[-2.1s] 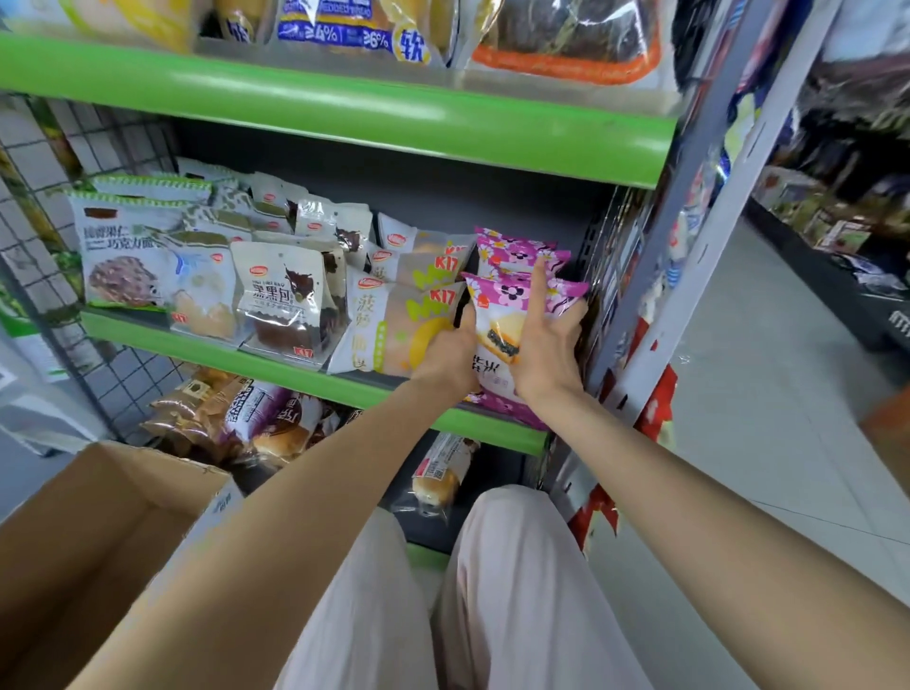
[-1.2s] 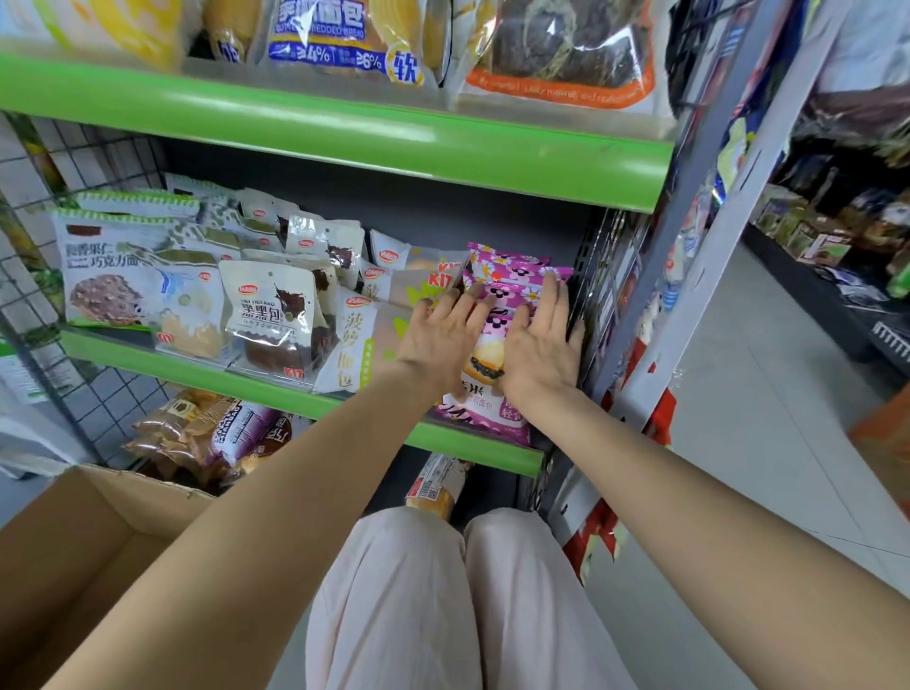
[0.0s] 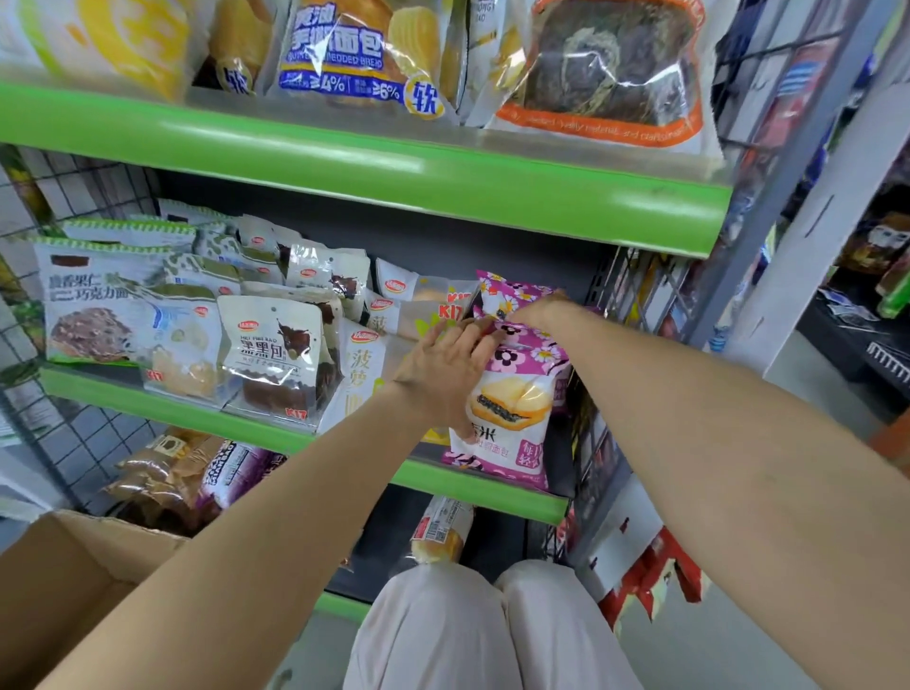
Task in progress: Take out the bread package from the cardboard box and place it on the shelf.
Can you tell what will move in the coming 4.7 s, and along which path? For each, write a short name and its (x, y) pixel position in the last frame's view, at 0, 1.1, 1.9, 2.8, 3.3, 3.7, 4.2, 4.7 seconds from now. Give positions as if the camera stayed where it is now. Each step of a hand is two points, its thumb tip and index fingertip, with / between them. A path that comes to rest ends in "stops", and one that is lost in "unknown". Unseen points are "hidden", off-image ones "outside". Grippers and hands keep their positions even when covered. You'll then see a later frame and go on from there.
clear and yellow pineapple bread package: (377, 378) (377, 378) (377, 378) (377, 378) (388, 381) (400, 383) (412, 371) (406, 366)
left hand: (477, 433)/(498, 328) (482, 430)/(496, 316) (490, 426)/(503, 315) (490, 430)/(507, 319) (461, 416)/(448, 304) (389, 420)/(398, 324) (394, 389)/(403, 309) (390, 387)/(401, 300)
right hand: (500, 313)/(553, 299) (516, 289)/(521, 275) (550, 298)/(562, 281) (530, 311)/(541, 311) (485, 386)/(496, 311) (412, 377)/(419, 296) (420, 298)/(427, 305) (433, 292)/(429, 277)

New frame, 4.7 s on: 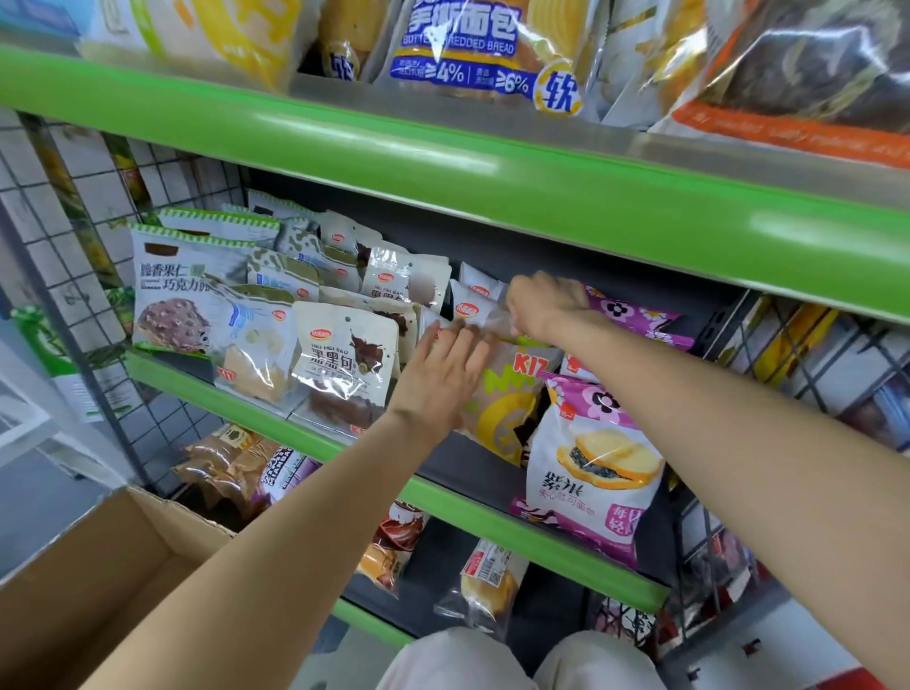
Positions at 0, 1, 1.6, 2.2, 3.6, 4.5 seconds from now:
clear and yellow pineapple bread package: (481, 391) (490, 403) (471, 408) stops
green-edged chocolate nut bread package: (179, 292) (179, 292) (179, 292) (179, 292) (182, 285) (228, 277)
left hand: (463, 416)/(487, 322) (462, 419)/(490, 321) (370, 421)/(323, 320) (372, 420)/(351, 304) (185, 290)/(153, 267) (230, 299)/(181, 238)
right hand: (523, 314)/(518, 295) (501, 320)/(502, 294) (418, 320)/(412, 316) (412, 296)/(404, 273) (244, 224)/(259, 206) (272, 229)/(274, 222)

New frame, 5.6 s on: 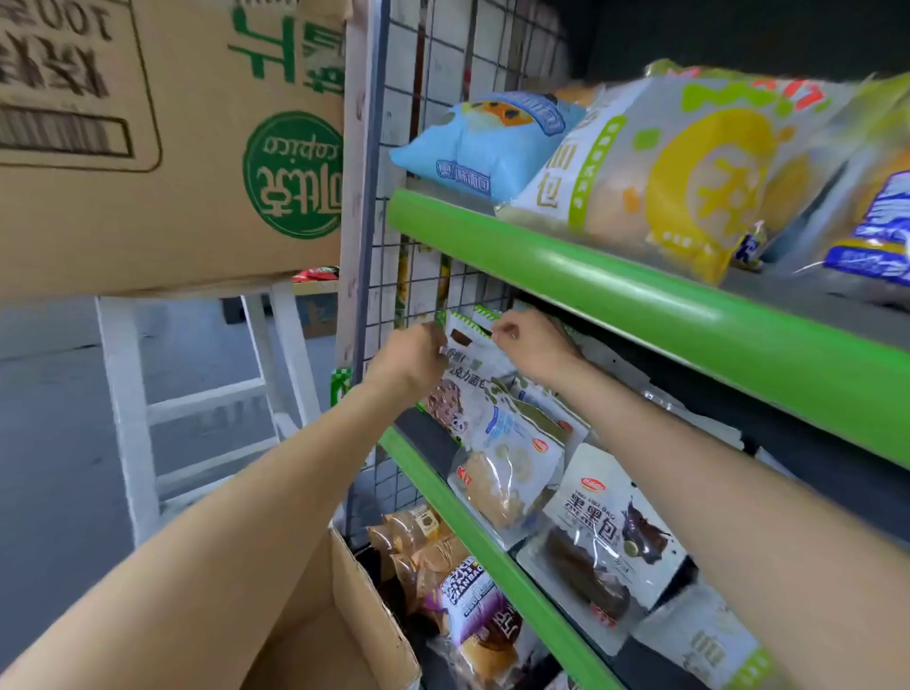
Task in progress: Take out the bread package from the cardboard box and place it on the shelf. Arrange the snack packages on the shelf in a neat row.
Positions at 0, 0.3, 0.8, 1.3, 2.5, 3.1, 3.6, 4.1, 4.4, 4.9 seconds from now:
left hand: (439, 349)/(441, 343) (288, 353)/(298, 370) (151, 305)/(173, 327) unknown
right hand: (500, 331)/(499, 339) (415, 358)/(419, 367) (241, 315)/(279, 345) unknown

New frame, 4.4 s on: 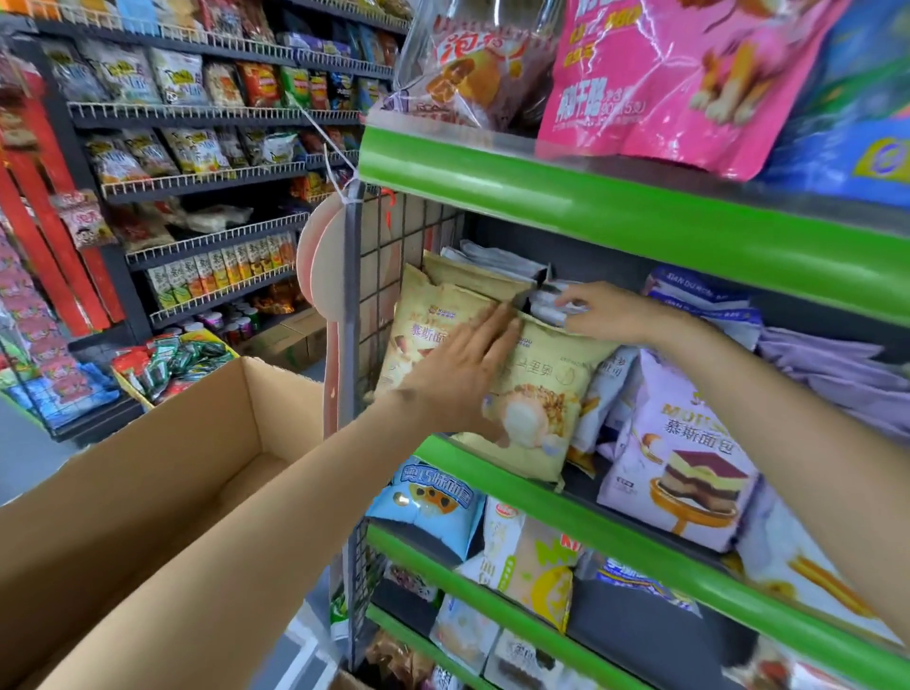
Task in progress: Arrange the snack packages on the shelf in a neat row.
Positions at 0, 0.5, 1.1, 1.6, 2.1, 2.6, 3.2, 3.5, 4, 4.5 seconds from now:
pale yellow walnut bread package: (533, 398) (541, 403) (552, 392) (561, 385) (554, 387) (556, 395) (540, 388) stops
left hand: (515, 434)/(516, 313) (515, 450)/(555, 336) (530, 434)/(563, 330) (538, 431)/(573, 330) (498, 406)/(501, 296) (533, 372)/(560, 313) (649, 471)/(671, 339) (642, 478)/(672, 344) (639, 468)/(674, 340) (649, 471)/(680, 341)
right hand: (562, 312)/(556, 302) (631, 332)/(609, 336) (594, 310)/(623, 333) (612, 373)/(602, 314) (547, 373)/(558, 295) (601, 345)/(616, 298) (683, 463)/(706, 352) (663, 405)/(679, 338) (682, 315)/(703, 319) (641, 314)/(657, 308)

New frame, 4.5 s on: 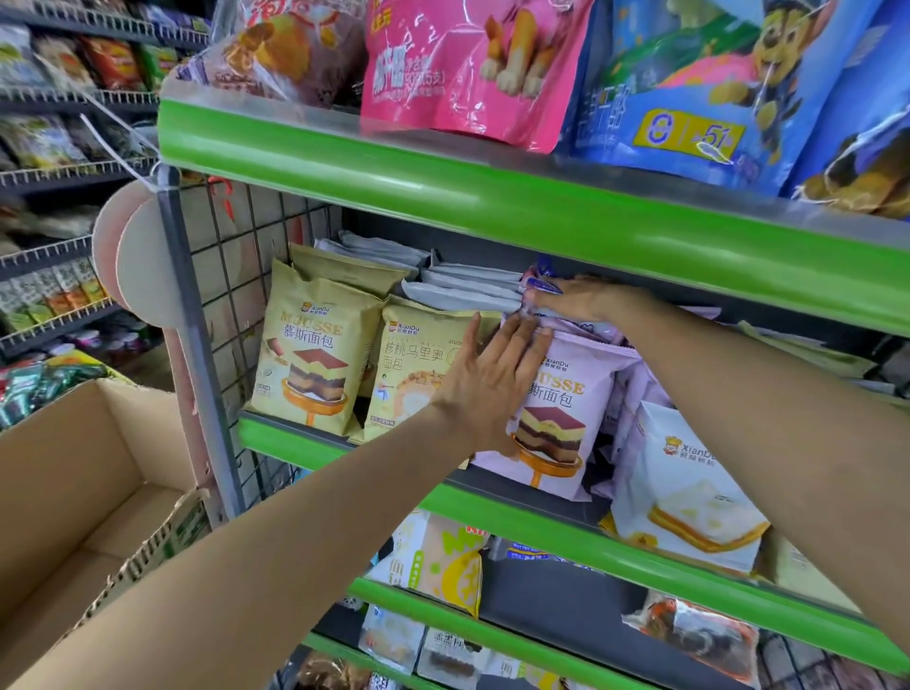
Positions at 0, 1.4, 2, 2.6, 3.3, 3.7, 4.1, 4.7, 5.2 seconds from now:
white toast package: (692, 488) (726, 505) (726, 490) (719, 489) (724, 495) (726, 495) (737, 497) (786, 521) (824, 520)
yellow mousse bread package: (852, 533) (852, 533) (852, 533) (852, 533) (852, 533) (852, 533) (852, 533) (856, 506) (832, 508)
left hand: (528, 446)/(542, 317) (714, 541)/(730, 393) (677, 508)/(711, 359) (665, 508)/(699, 365) (665, 512)/(697, 371) (658, 506)/(694, 371) (700, 521)/(692, 370) (773, 476)/(788, 373) (866, 513)/(841, 409)
right hand: (514, 294)/(535, 287) (759, 541)/(753, 386) (747, 467)/(722, 395) (689, 329)/(679, 345) (653, 331)/(648, 331) (630, 311)/(633, 316) (719, 389)/(697, 333) (893, 421)/(872, 372) (889, 524)/(891, 435)

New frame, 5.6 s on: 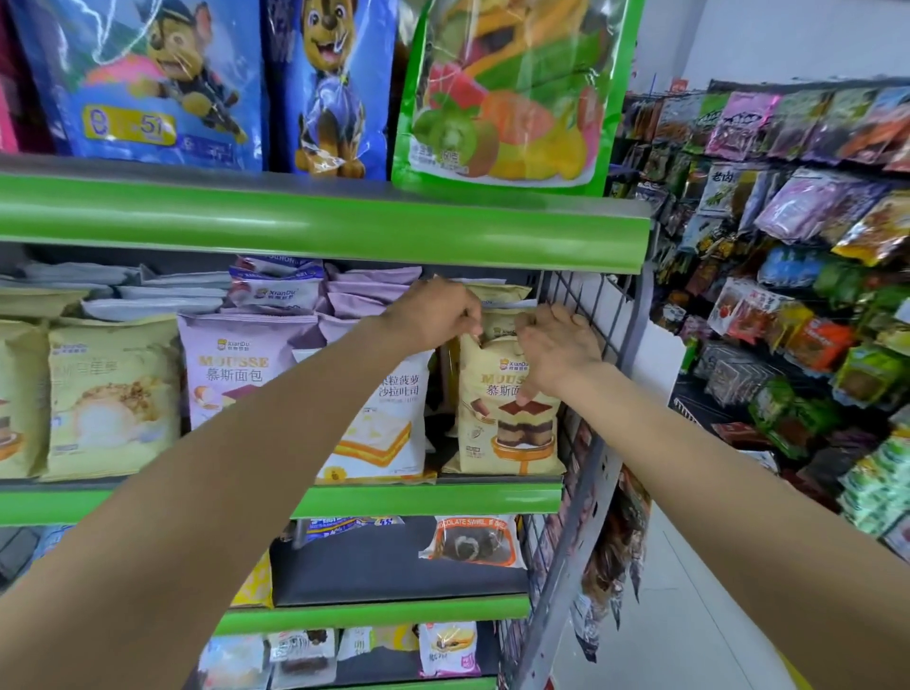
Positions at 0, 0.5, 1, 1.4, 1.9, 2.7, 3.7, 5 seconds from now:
yellow mousse bread package: (509, 403) (505, 403) (489, 400) (494, 404) (486, 399) (486, 399) (453, 427) (453, 427)
left hand: (477, 321)/(473, 324) (457, 303)/(467, 294) (443, 298)/(450, 303) (477, 418)/(479, 318) (470, 416)/(469, 327) (465, 371)/(477, 313) outside outside
right hand: (518, 400)/(522, 323) (523, 408)/(510, 311) (500, 403)/(496, 316) (492, 332)/(542, 331) (465, 330)/(498, 325) (485, 397)/(482, 311) (70, 484)/(47, 415) outside

